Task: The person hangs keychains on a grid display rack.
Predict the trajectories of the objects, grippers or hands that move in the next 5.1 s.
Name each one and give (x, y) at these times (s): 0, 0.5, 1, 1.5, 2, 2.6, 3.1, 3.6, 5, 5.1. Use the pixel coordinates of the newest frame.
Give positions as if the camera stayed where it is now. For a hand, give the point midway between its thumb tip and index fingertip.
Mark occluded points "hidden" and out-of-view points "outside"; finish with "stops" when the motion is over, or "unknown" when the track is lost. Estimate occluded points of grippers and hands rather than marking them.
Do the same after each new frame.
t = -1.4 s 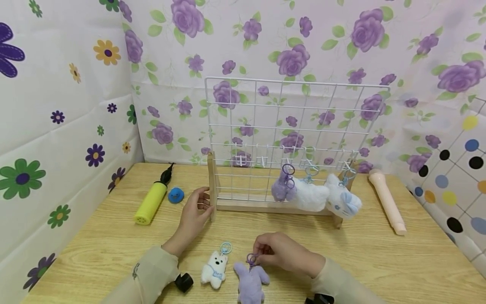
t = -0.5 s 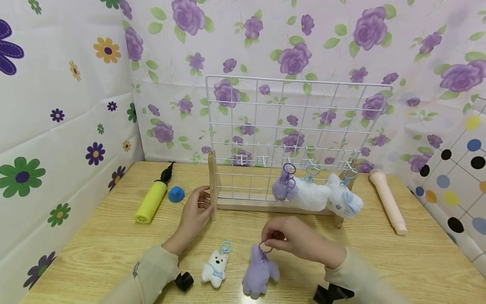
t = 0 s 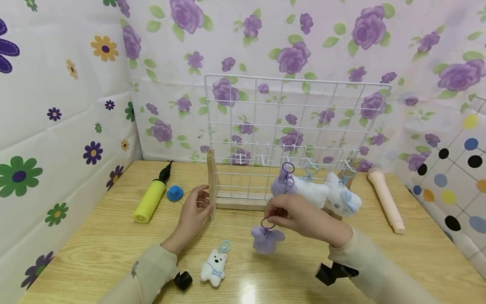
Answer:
purple plush keychain: (267, 240) (265, 215) (262, 196) (265, 186) (265, 186) (261, 185) stops
right hand: (263, 219) (264, 193) (263, 172) (265, 163) (264, 164) (261, 164) (263, 165) (255, 186) (229, 239) (227, 240)

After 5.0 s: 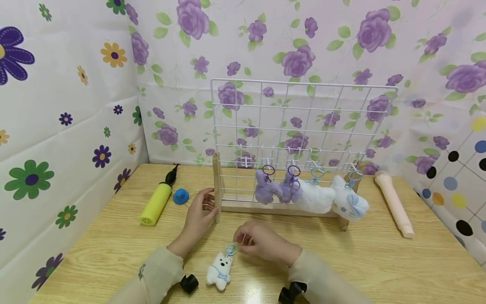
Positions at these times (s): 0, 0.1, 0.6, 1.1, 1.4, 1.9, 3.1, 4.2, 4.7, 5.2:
white bear plush keychain: (220, 271) (220, 271) (220, 271) (220, 271) (220, 271) (220, 271) (221, 270) (248, 249) (249, 231) (249, 202)
right hand: (234, 243) (233, 243) (229, 246) (228, 247) (229, 247) (230, 248) (236, 243) (243, 225) (245, 204) (247, 178)

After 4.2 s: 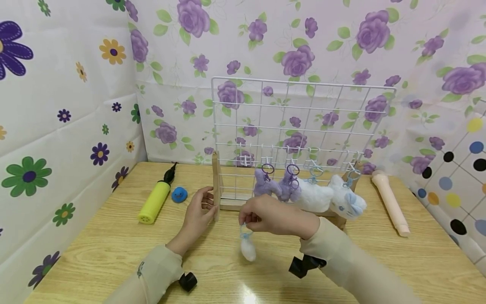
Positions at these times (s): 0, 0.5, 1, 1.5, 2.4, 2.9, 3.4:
white bear plush keychain: (248, 247) (249, 229) (248, 201) (248, 188) stops
right hand: (242, 223) (244, 203) (247, 177) (246, 164) (244, 164) (243, 160) (246, 159)

